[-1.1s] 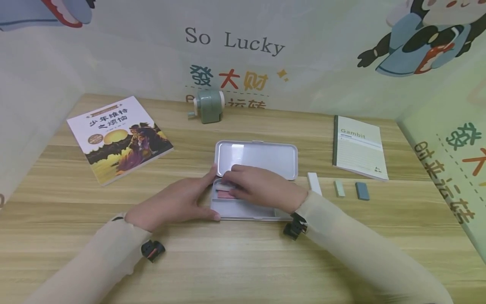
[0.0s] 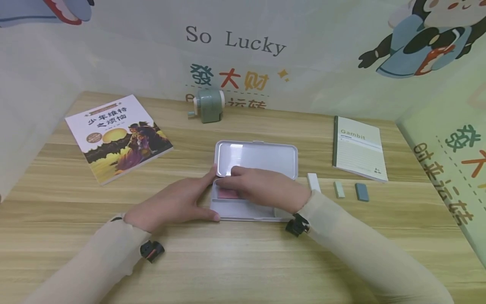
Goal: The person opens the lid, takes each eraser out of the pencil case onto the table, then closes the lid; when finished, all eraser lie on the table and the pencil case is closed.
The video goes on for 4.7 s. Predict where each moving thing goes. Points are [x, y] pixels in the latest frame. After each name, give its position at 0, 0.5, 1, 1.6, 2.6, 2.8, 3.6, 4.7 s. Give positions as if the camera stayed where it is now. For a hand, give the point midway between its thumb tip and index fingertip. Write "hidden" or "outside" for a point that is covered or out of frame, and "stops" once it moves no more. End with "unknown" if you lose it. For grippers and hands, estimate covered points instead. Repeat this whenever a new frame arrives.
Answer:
short white eraser: hidden [231, 184] [266, 185] [323, 195] [346, 217] [347, 217] [347, 217] hidden
right hand: [221, 187] [227, 182] [262, 184] [313, 193] [334, 214] [334, 214] [334, 215] [257, 189]

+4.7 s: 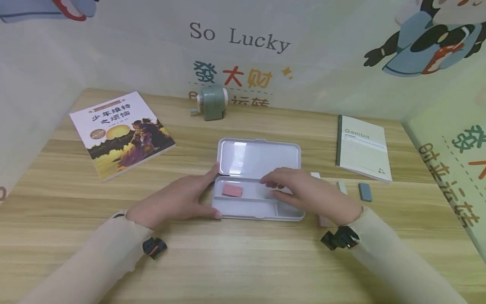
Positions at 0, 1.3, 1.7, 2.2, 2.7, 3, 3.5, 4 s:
salmon pink eraser: [232, 191] [230, 190] [232, 189] [237, 188] [273, 189] [306, 191] [356, 205] [373, 218]
right hand: [259, 187] [223, 186] [224, 184] [231, 184] [266, 186] [298, 189] [343, 203] [359, 215]

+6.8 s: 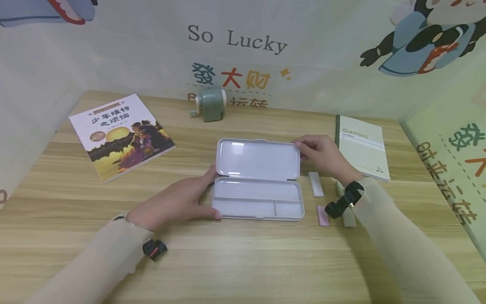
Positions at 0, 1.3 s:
white pencil case lid: [258, 159] [258, 184]
right hand: [285, 146] [276, 188]

